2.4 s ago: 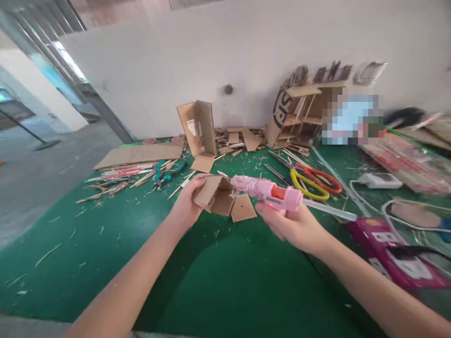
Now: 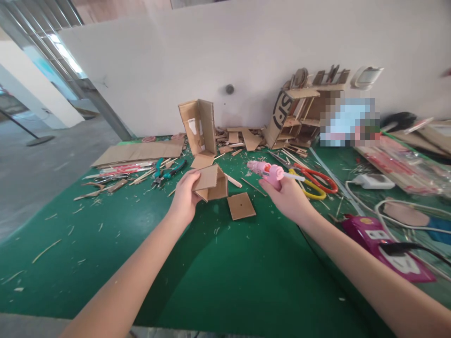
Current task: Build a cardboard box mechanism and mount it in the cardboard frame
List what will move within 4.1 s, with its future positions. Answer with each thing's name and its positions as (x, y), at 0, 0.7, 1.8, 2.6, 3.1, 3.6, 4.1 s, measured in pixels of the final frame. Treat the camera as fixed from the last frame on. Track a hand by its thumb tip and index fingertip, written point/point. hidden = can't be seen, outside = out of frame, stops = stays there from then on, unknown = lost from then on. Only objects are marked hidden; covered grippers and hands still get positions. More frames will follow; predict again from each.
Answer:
pink hot glue gun: (268, 172) (265, 165) stops
small cardboard box: (211, 183) (211, 181) (216, 193) (217, 198) (219, 197) (221, 195) (226, 194)
square cardboard panel with hole: (241, 206) (241, 206) (238, 198) (235, 199) (235, 199) (235, 200) (234, 211)
left hand: (199, 173)/(201, 171) (200, 172)/(200, 171) (206, 184)/(211, 177) (211, 187)/(217, 182) (214, 180)/(222, 181) (232, 206)/(225, 184) (228, 208)/(222, 187)
right hand: (259, 181)/(269, 190) (269, 179)/(280, 183) (231, 218)/(239, 188) (228, 219)/(236, 189) (229, 218)/(235, 189) (231, 214)/(230, 192) (241, 204)/(246, 171)

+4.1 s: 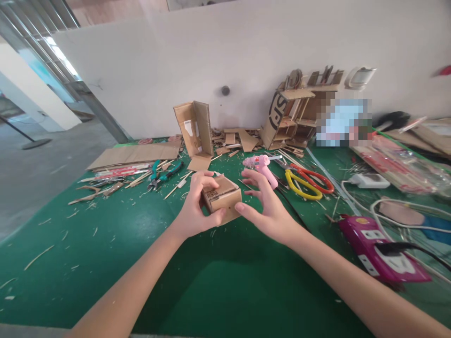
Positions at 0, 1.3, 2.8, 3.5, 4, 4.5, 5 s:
small cardboard box: (221, 196) (229, 197) (229, 201) (229, 201) (232, 200) stops
square cardboard panel with hole: (229, 214) hidden (227, 220) (232, 222) (235, 222) stops
left hand: (224, 210)/(218, 189) (233, 216)/(238, 193) (229, 206)/(231, 190) (234, 213)/(238, 196) (235, 212)/(242, 194) stops
right hand: (236, 207)/(241, 173) (234, 222)/(238, 179) (232, 218)/(235, 185) (234, 215)/(235, 187) (235, 217)/(237, 190) (236, 213)/(237, 195) (237, 206)/(238, 197)

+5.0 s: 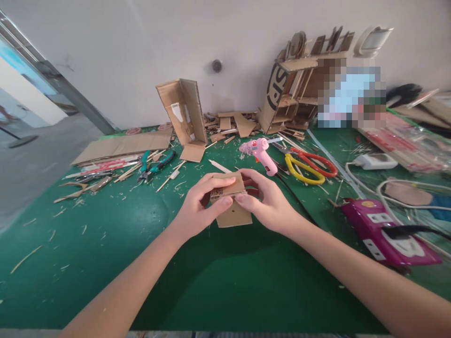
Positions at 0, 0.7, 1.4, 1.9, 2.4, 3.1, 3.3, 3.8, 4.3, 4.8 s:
small cardboard box: (228, 190) (239, 192) (230, 181) (233, 189) (232, 193) (230, 194) (228, 194) (228, 195) (228, 195) (232, 196)
square cardboard panel with hole: (233, 214) (245, 182) hidden hidden hidden hidden hidden hidden hidden hidden
left hand: (232, 200)/(238, 182) (240, 240)/(227, 162) (232, 208)/(219, 169) (233, 212)/(225, 171) (234, 217)/(226, 178) (233, 220)/(224, 179) (232, 220)/(224, 180) (232, 220)/(225, 181) (233, 218)/(223, 181) (234, 216)/(226, 183)
right hand: (233, 195)/(234, 185) (244, 167)/(235, 177) (239, 212)/(234, 162) (238, 216)/(232, 174) (239, 217)/(231, 180) (238, 216)/(231, 185) (238, 216)/(233, 187) (238, 217)/(234, 191) (239, 215)/(235, 191) (241, 211)/(235, 183)

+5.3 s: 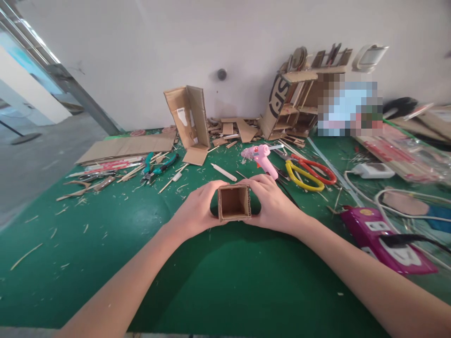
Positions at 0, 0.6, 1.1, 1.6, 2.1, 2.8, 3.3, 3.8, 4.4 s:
small cardboard box: (234, 202) (235, 198) (227, 203) (227, 196) (231, 193) (231, 193) (235, 189) (238, 181) (238, 184)
square cardboard panel with hole: hidden hidden (224, 198) (228, 199) (233, 212) (236, 213) hidden hidden hidden
left hand: (234, 217)/(230, 186) (233, 233)/(218, 166) (218, 188)/(223, 185) (223, 194)/(226, 183) (231, 203)/(239, 185) (232, 208)/(240, 194) (230, 204)/(230, 192) (226, 197)/(223, 175) (228, 198)/(226, 176)
right hand: (242, 214)/(238, 187) (238, 216)/(238, 179) (245, 201)/(228, 186) (235, 205)/(231, 183) (237, 204)/(239, 182) (237, 204)/(237, 174) (234, 210)/(240, 169) (237, 202)/(247, 167) (238, 203)/(246, 168)

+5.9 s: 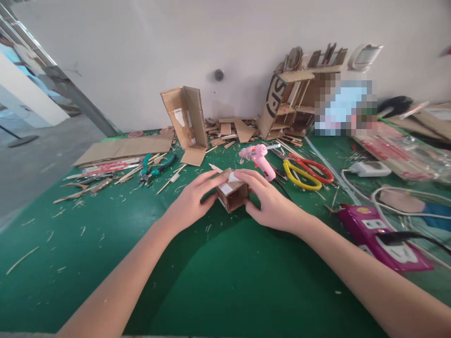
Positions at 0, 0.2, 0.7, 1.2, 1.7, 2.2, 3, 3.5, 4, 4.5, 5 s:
pink hot glue gun: (257, 155) (257, 155) (257, 155) (257, 155) (257, 155) (265, 163) (279, 178) (248, 222) (234, 215) (239, 216) (243, 219)
small cardboard box: (232, 191) (234, 192) (232, 191) (232, 192) (233, 191) (220, 185) (226, 193) stops
left hand: (215, 195)/(228, 179) (228, 214)/(233, 183) (228, 206)/(228, 183) (226, 209)/(229, 185) (226, 208)/(229, 184) (216, 190)/(215, 171) (225, 188)/(232, 185) (223, 186)/(231, 185) (218, 184)/(231, 184) stops
right hand: (249, 201)/(232, 173) (257, 196)/(233, 177) (251, 194)/(233, 176) (248, 198)/(239, 189) (248, 199)/(237, 188) unknown

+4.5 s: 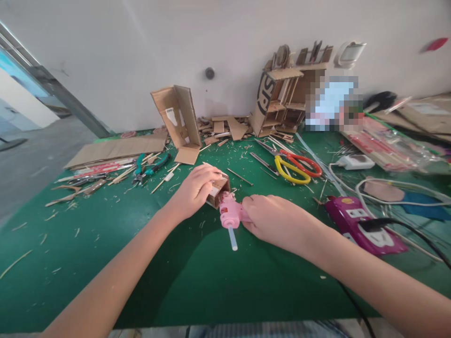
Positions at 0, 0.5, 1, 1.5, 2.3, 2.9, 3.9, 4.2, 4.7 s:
pink hot glue gun: (230, 211) (234, 214) (226, 208) (226, 210) (239, 196) (237, 194) (235, 193) (243, 198) (251, 193)
small cardboard box: (219, 190) (219, 191) (218, 188) (217, 188) (215, 189) (215, 190) (216, 189) (216, 190) (208, 184)
left hand: (209, 181)/(223, 181) (209, 180)/(223, 181) (208, 181)/(223, 181) (208, 181)/(222, 181) (206, 180)/(220, 182) (208, 181)/(221, 183) (208, 182)/(220, 183) (207, 181)/(220, 183) (195, 172)/(207, 171)
right hand: (248, 213)/(251, 220) (252, 218)/(257, 223) (243, 209)/(245, 209) (243, 211)/(247, 214) (232, 210)/(237, 225) (229, 206)/(244, 217) (226, 206)/(232, 218) (236, 214)/(247, 227) (244, 209)/(251, 224)

